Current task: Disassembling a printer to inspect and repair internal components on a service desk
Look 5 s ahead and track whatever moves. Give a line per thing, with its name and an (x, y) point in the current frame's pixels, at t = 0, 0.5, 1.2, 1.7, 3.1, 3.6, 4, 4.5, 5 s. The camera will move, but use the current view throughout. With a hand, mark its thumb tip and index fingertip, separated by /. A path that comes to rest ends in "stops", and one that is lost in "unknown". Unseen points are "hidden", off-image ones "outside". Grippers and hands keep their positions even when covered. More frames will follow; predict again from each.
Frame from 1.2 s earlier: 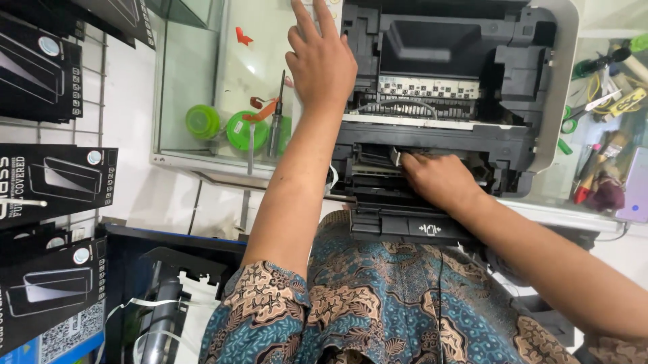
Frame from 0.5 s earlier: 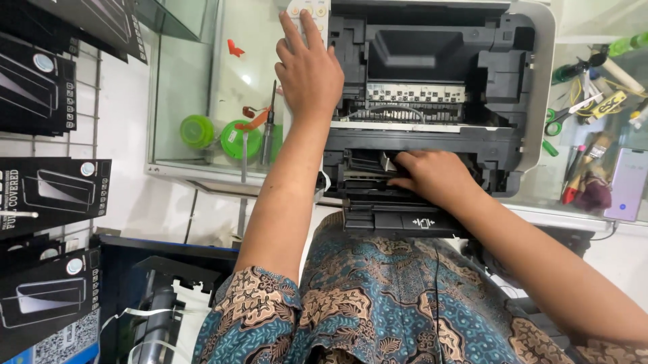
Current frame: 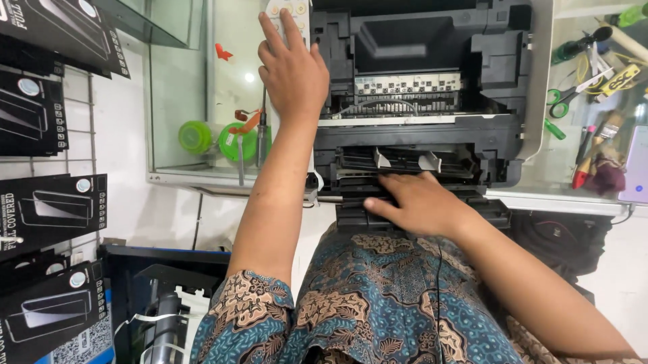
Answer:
left hand: (312, 45)/(282, 13) (311, 45)/(280, 13) (313, 44)/(282, 12) (312, 45)/(282, 13) (310, 45)/(277, 10) (311, 45)/(278, 11) (312, 45)/(277, 11) (311, 48)/(278, 14) (312, 73)/(280, 38)
right hand: (367, 205)/(377, 176) (360, 205)/(382, 191) (364, 202)/(382, 184) (368, 230)/(380, 177) (396, 230)/(376, 203) (402, 220)/(377, 194) (416, 210)/(378, 186) (391, 222)/(376, 182) (356, 197)/(353, 193)

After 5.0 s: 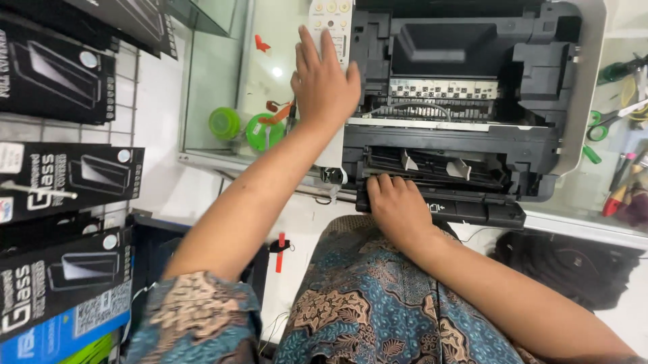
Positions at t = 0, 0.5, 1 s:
left hand: (353, 66)/(326, 30) (349, 115)/(346, 70) (348, 114)/(345, 69)
right hand: (381, 194)/(378, 190) (378, 191)/(380, 188) (382, 219)/(379, 217)

